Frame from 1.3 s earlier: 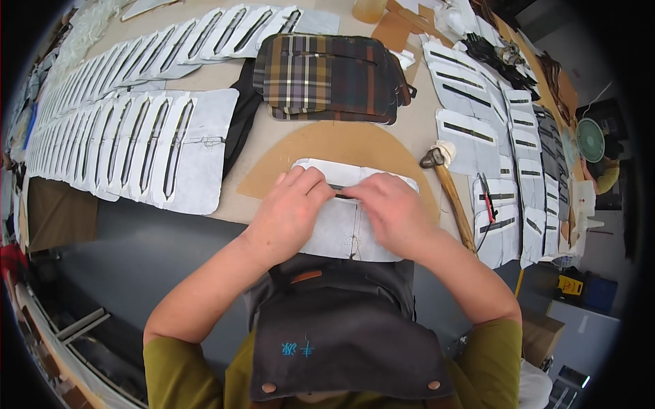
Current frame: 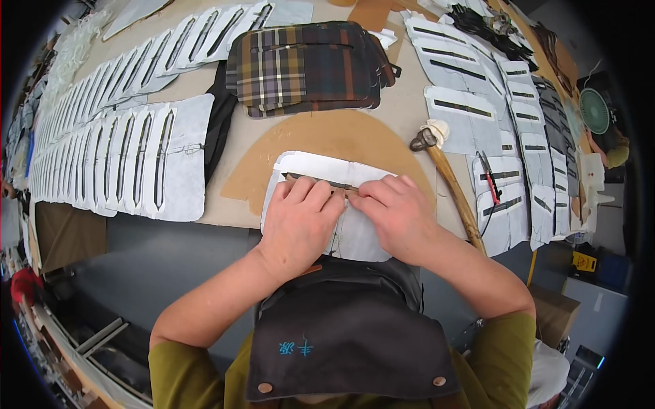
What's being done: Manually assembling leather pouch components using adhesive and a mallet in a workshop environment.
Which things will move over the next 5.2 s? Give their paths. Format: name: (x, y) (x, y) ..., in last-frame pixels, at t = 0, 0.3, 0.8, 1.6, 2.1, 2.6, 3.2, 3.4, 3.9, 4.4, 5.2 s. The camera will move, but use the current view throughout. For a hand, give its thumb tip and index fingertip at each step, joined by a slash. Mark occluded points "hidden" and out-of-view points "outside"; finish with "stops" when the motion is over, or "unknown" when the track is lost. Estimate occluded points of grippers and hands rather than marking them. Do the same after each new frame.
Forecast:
white-backed fabric panel with zipper slot: (340, 208) (338, 208) (333, 209) (338, 208) (334, 207) (341, 204) (341, 202) (344, 206) (333, 210) (377, 150) (370, 167)
left hand: (337, 213)/(341, 195) (337, 216)/(344, 192) (326, 217)/(343, 197) (323, 223)/(323, 196) (312, 234)/(318, 211) (298, 223)/(298, 199) (301, 220)/(312, 190) (309, 215)/(317, 185) (326, 267)/(322, 258) (293, 192)/(298, 168) (312, 195)/(311, 173)
right hand: (372, 214)/(356, 202) (394, 214)/(384, 205) (400, 221)/(387, 210) (358, 202)/(346, 189) (366, 207)/(346, 197) (322, 193)/(301, 181) (349, 207)/(322, 192) (368, 203)/(346, 192) (331, 183)/(334, 152) (419, 170)/(412, 157) (330, 196)/(329, 184)

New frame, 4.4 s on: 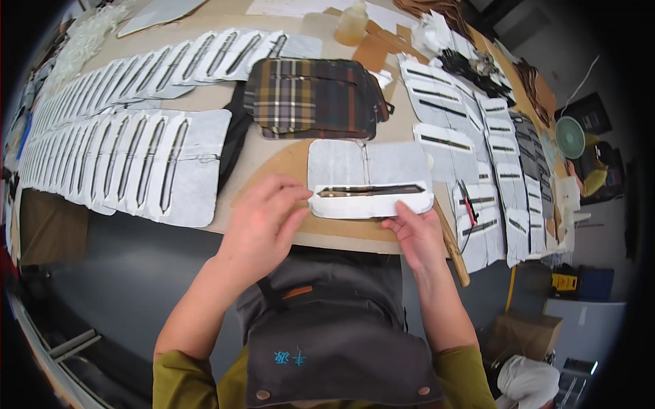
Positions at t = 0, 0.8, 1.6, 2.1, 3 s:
white-backed fabric panel with zipper slot: (369, 179) (365, 194) (359, 196) (358, 199) (355, 200)
left hand: (299, 210)/(307, 188) (311, 216)/(313, 196) (334, 230)/(340, 210) (333, 230)/(338, 216) (314, 232)/(310, 214)
right hand: (406, 197)/(400, 187) (328, 218)/(327, 207) (355, 231)/(362, 220) (359, 224)/(354, 218) (366, 232)/(362, 222)

